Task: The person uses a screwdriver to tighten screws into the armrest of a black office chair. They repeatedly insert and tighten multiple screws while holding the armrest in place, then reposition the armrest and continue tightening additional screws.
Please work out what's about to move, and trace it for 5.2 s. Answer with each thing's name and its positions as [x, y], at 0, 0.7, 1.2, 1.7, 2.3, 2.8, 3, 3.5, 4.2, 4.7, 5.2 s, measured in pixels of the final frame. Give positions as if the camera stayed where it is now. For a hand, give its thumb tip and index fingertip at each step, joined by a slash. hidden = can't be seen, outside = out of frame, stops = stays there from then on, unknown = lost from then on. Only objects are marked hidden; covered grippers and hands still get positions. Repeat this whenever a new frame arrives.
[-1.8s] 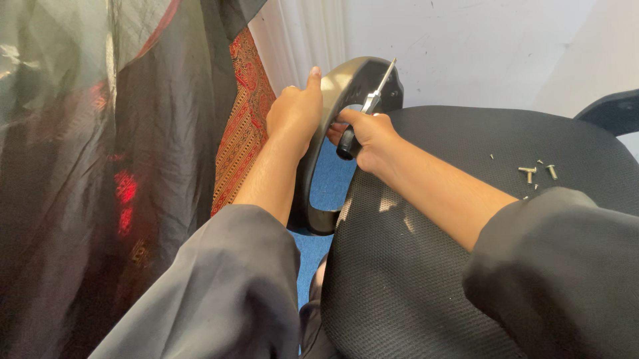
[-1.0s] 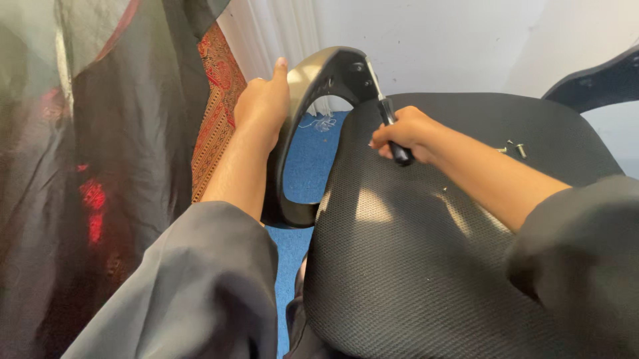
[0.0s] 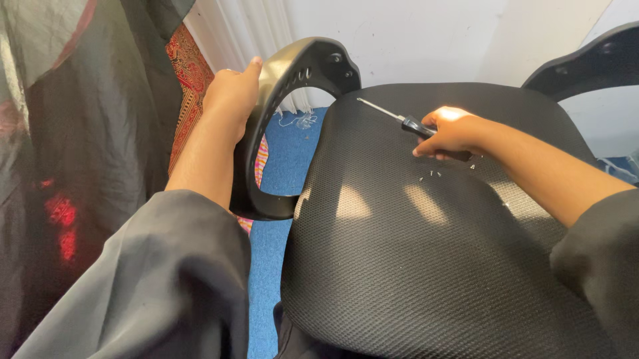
black-handled screwdriver: [414, 128] [354, 106] [358, 102] [360, 104] [363, 96] [365, 96] [363, 95] [365, 80] [363, 90] [365, 88] [363, 84]
left hand: [257, 61]/[245, 84] [277, 102]/[253, 87] stops
right hand: [422, 154]/[427, 149] [362, 122]/[360, 118] [370, 119]/[366, 108] [380, 128]/[366, 101] [380, 118]/[382, 103] [390, 114]/[386, 101] [388, 117]/[385, 99] [393, 95]/[383, 72] [383, 107]/[377, 92] [384, 87]/[381, 93] [383, 96]/[378, 80]

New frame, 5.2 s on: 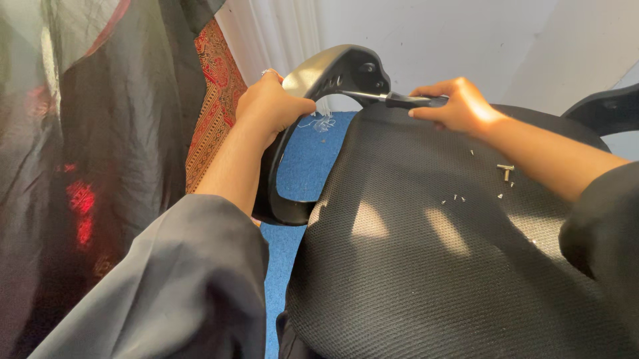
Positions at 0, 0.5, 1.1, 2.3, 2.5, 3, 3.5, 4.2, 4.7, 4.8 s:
black-handled screwdriver: [393, 99] [393, 100] [393, 90] [394, 99] [393, 96] [395, 104] [406, 93] [424, 111] [411, 89] [410, 89]
right hand: [414, 114]/[410, 96] [417, 110]/[415, 100] [429, 104]/[411, 86] [410, 111]/[413, 98] [416, 106]/[412, 95] [410, 108]/[402, 111] [424, 90]/[426, 92] [458, 76]/[464, 90] [460, 75]/[457, 89] [461, 76]/[457, 90]

